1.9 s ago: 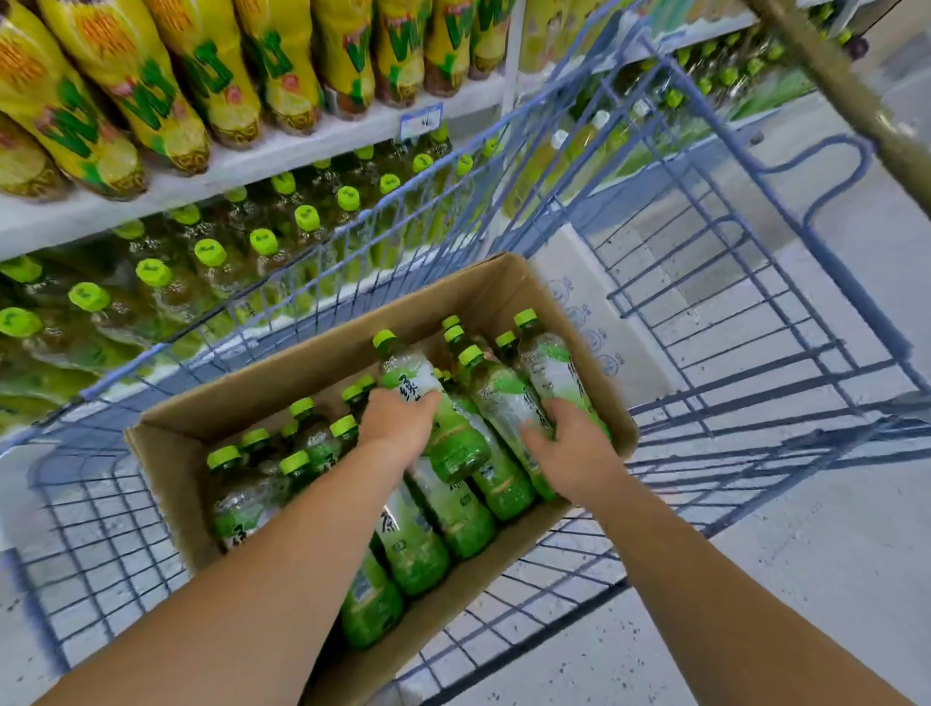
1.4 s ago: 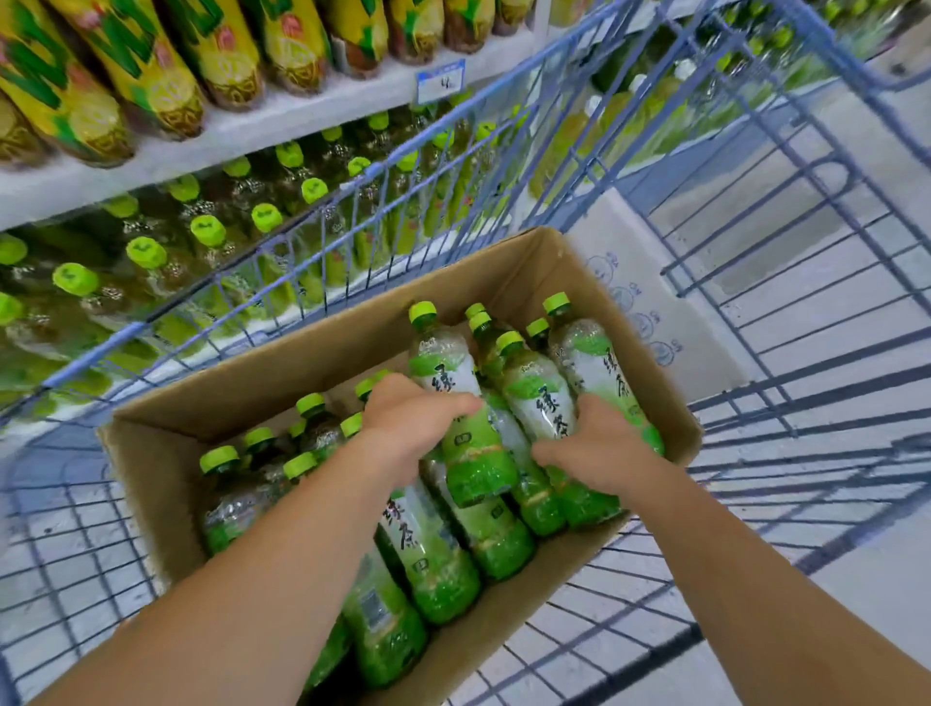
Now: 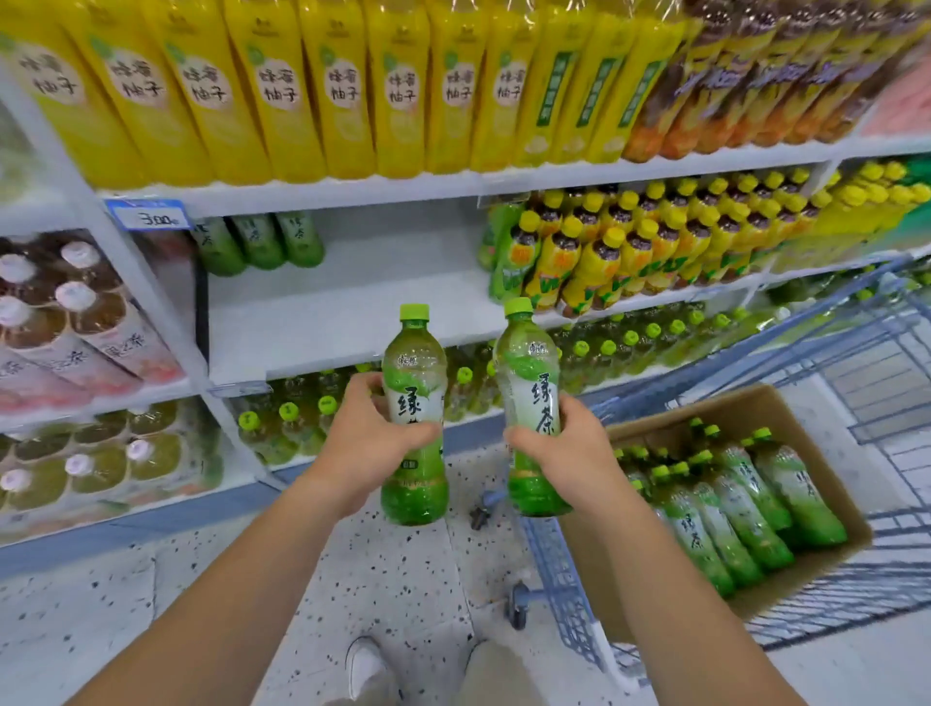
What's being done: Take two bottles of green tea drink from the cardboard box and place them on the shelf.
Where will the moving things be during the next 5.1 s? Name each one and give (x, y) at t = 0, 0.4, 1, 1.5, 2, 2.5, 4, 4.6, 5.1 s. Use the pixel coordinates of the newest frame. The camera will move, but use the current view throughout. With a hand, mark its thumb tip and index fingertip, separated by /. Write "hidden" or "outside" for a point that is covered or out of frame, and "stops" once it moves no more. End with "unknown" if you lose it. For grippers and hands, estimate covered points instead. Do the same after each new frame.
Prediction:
green tea bottle: (415, 415) (352, 318) (335, 277) (335, 276) (342, 235) (338, 212) (335, 216) (329, 229) (329, 229)
green tea bottle: (529, 408) (434, 316) (396, 275) (389, 286) (383, 240) (377, 208) (374, 209) (368, 226) (368, 226)
left hand: (442, 430)/(398, 383) (378, 335)/(348, 303) (356, 291)/(335, 264) (357, 319)/(343, 296) (357, 274)/(345, 260) (352, 249)/(335, 243) (347, 246)/(335, 245) (352, 268)/(342, 275) (338, 325)/(325, 309)
right hand: (509, 429)/(525, 416) (415, 342)/(432, 320) (373, 293)/(394, 273) (380, 315)/(385, 296) (373, 273)/(383, 252) (370, 242)/(378, 226) (370, 242)/(378, 223) (376, 264)/(394, 246) (377, 309)/(385, 296)

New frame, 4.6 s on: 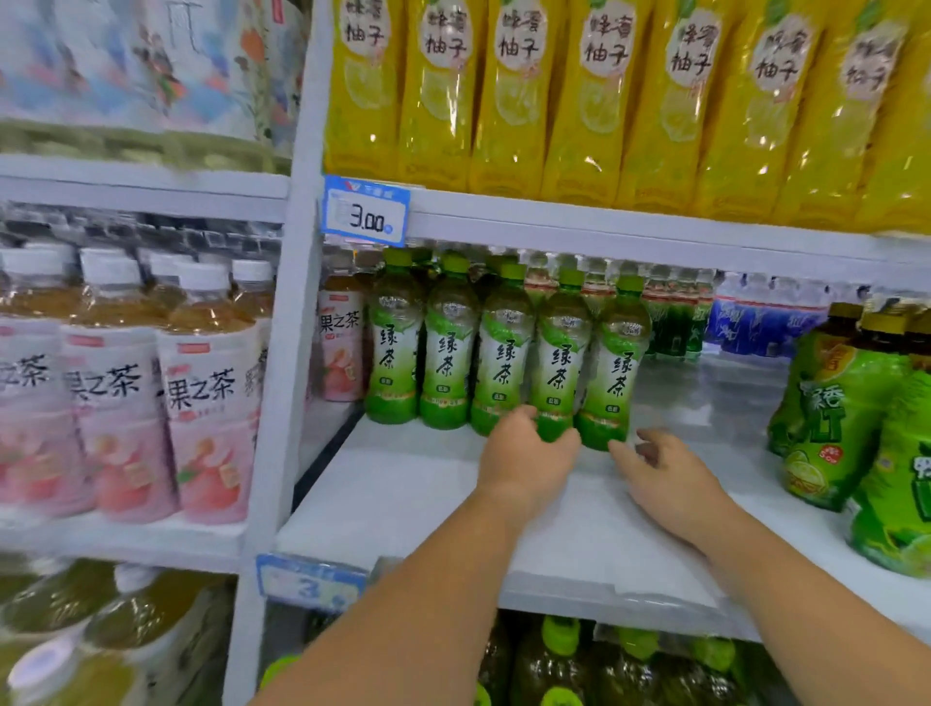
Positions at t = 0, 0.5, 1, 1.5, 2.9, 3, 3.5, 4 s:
left hand: (575, 427)/(558, 432) (555, 491)/(521, 475) (669, 563)/(527, 602) unknown
right hand: (609, 439)/(633, 432) (627, 490)/(629, 488) outside unknown

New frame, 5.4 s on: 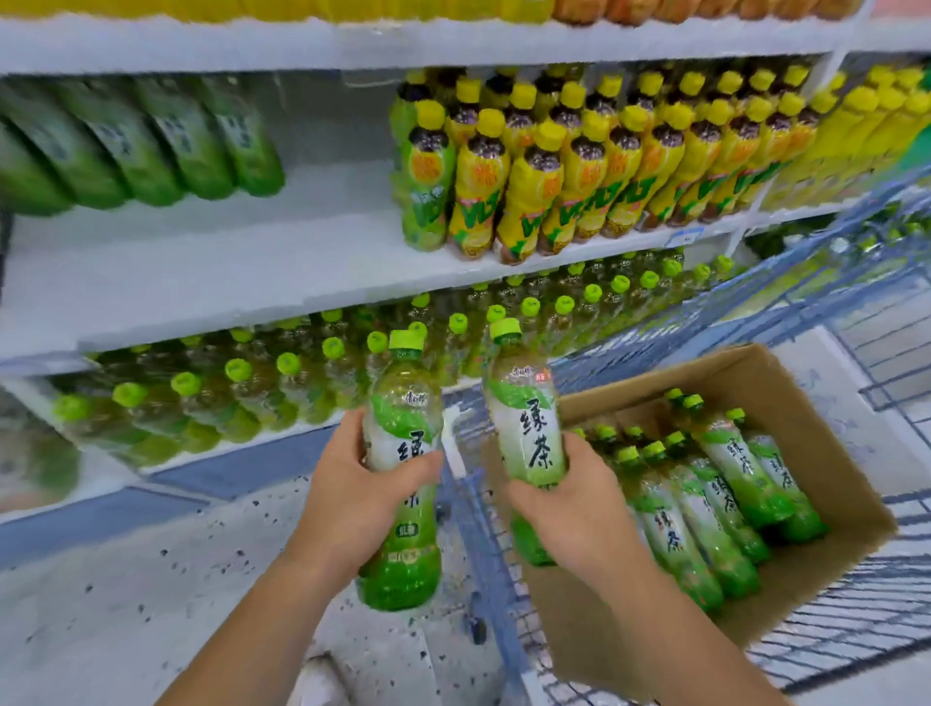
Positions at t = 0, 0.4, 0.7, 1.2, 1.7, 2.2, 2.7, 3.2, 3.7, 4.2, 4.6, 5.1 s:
green tea bottle: (402, 469) (156, 400) (181, 294) (224, 199) (233, 208) (248, 197) (278, 157) (287, 127) (286, 123) (286, 124) (287, 133) (287, 133)
green tea bottle: (529, 437) (341, 367) (318, 278) (318, 196) (317, 206) (323, 194) (335, 144) (340, 118) (338, 114) (339, 115) (337, 130) (337, 130)
left hand: (445, 450)/(412, 408) (215, 381)/(179, 324) (233, 287)/(201, 232) (263, 215)/(233, 173) (272, 259)/(253, 217) (290, 242)/(259, 223) (307, 197)/(287, 193) (313, 166)/(290, 165) (313, 165)/(292, 173) (307, 163)/(287, 162) (290, 187)/(289, 181) (248, 228)/(235, 206)
right hand: (509, 491)/(527, 460) (321, 391)/(341, 379) (291, 301)/(326, 281) (291, 231)/(331, 200) (293, 237)/(333, 205) (318, 240)/(343, 216) (334, 186)/(353, 168) (344, 164)/(367, 161) (347, 156)/(367, 157) (349, 155)/(369, 161) (355, 153)/(373, 163) (333, 194)/(336, 185)

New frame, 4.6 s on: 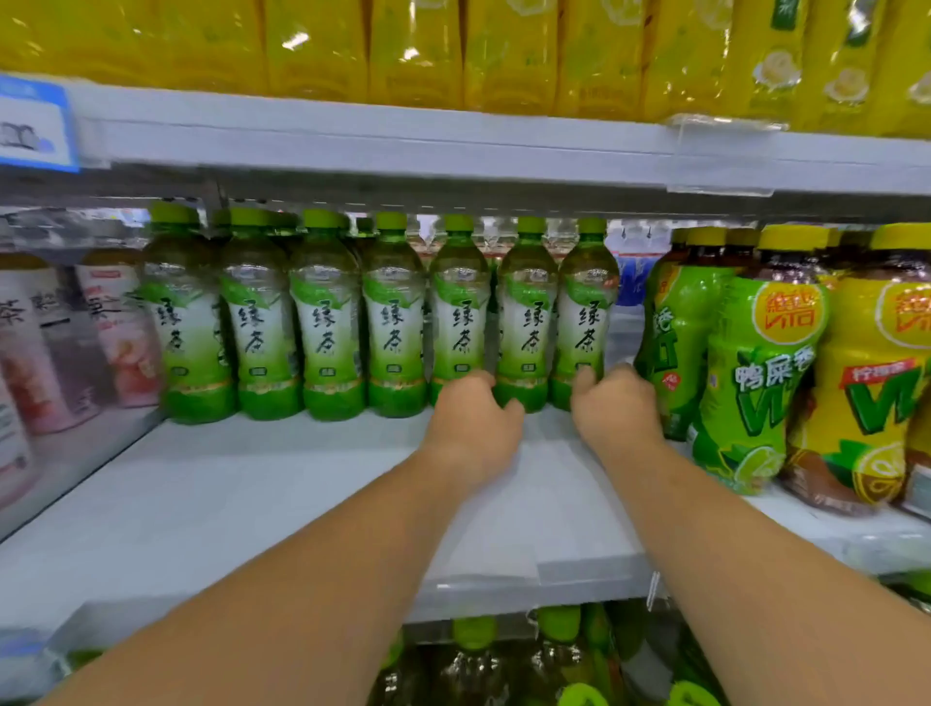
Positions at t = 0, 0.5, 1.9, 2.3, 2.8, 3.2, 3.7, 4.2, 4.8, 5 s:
left hand: (506, 397)/(502, 394) (461, 424)/(438, 406) unknown
right hand: (589, 366)/(606, 385) (577, 399)/(574, 394) unknown

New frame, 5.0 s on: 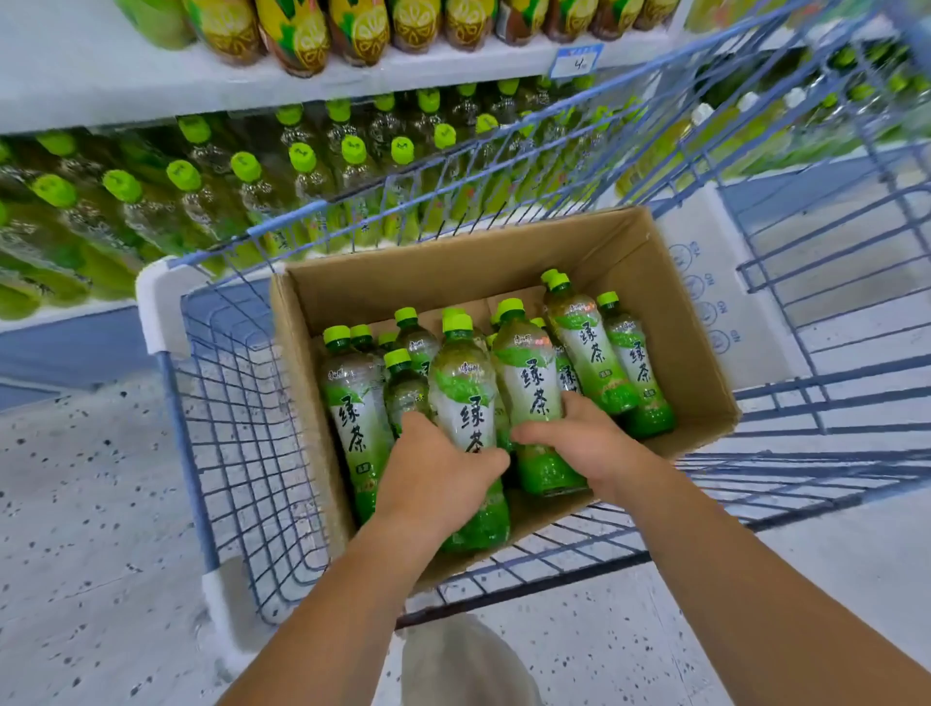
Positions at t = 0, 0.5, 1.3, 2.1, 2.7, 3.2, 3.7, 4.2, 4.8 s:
green tea bottle: (468, 428) (262, 438) hidden hidden outside outside outside outside outside
green tea bottle: (532, 396) (438, 410) hidden hidden outside outside outside outside outside
left hand: (503, 450)/(448, 430) (290, 497)/(257, 449) unknown
right hand: (505, 438)/(520, 412) (401, 472)/(427, 421) unknown

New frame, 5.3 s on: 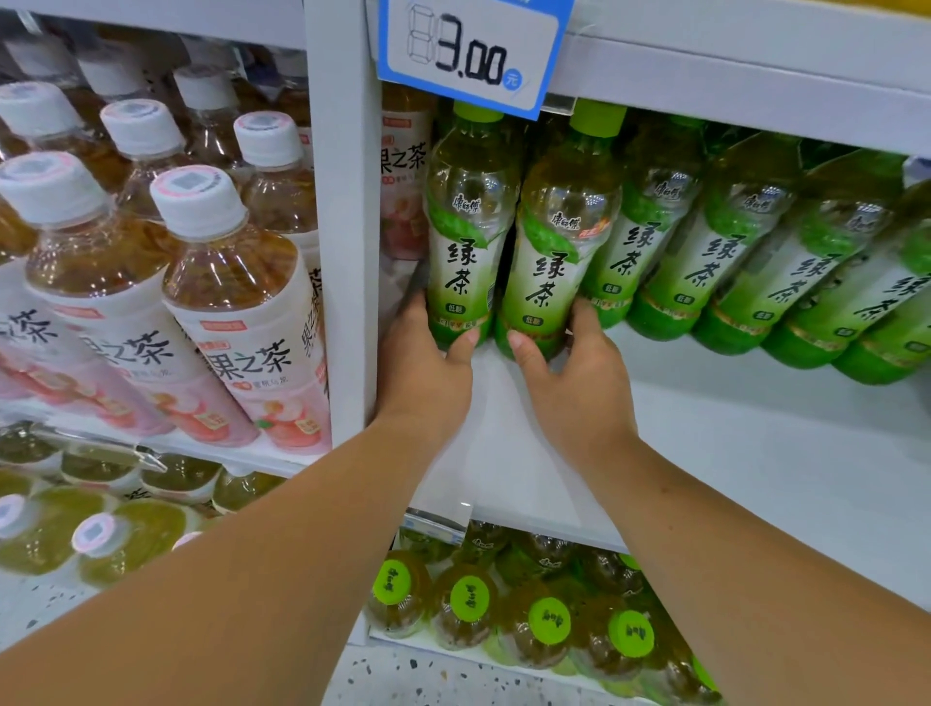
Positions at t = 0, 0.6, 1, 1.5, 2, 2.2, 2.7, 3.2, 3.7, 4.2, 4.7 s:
green tea bottle: (559, 236) (557, 240) (571, 255) (571, 255) (571, 255) (571, 255) hidden hidden hidden hidden hidden
left hand: (471, 328)/(443, 284) (470, 342)/(429, 309) (470, 360)/(454, 361) outside/(573, 610) unknown
right hand: (514, 331)/(548, 307) (534, 336)/(555, 311) (592, 402)/(603, 380) outside unknown

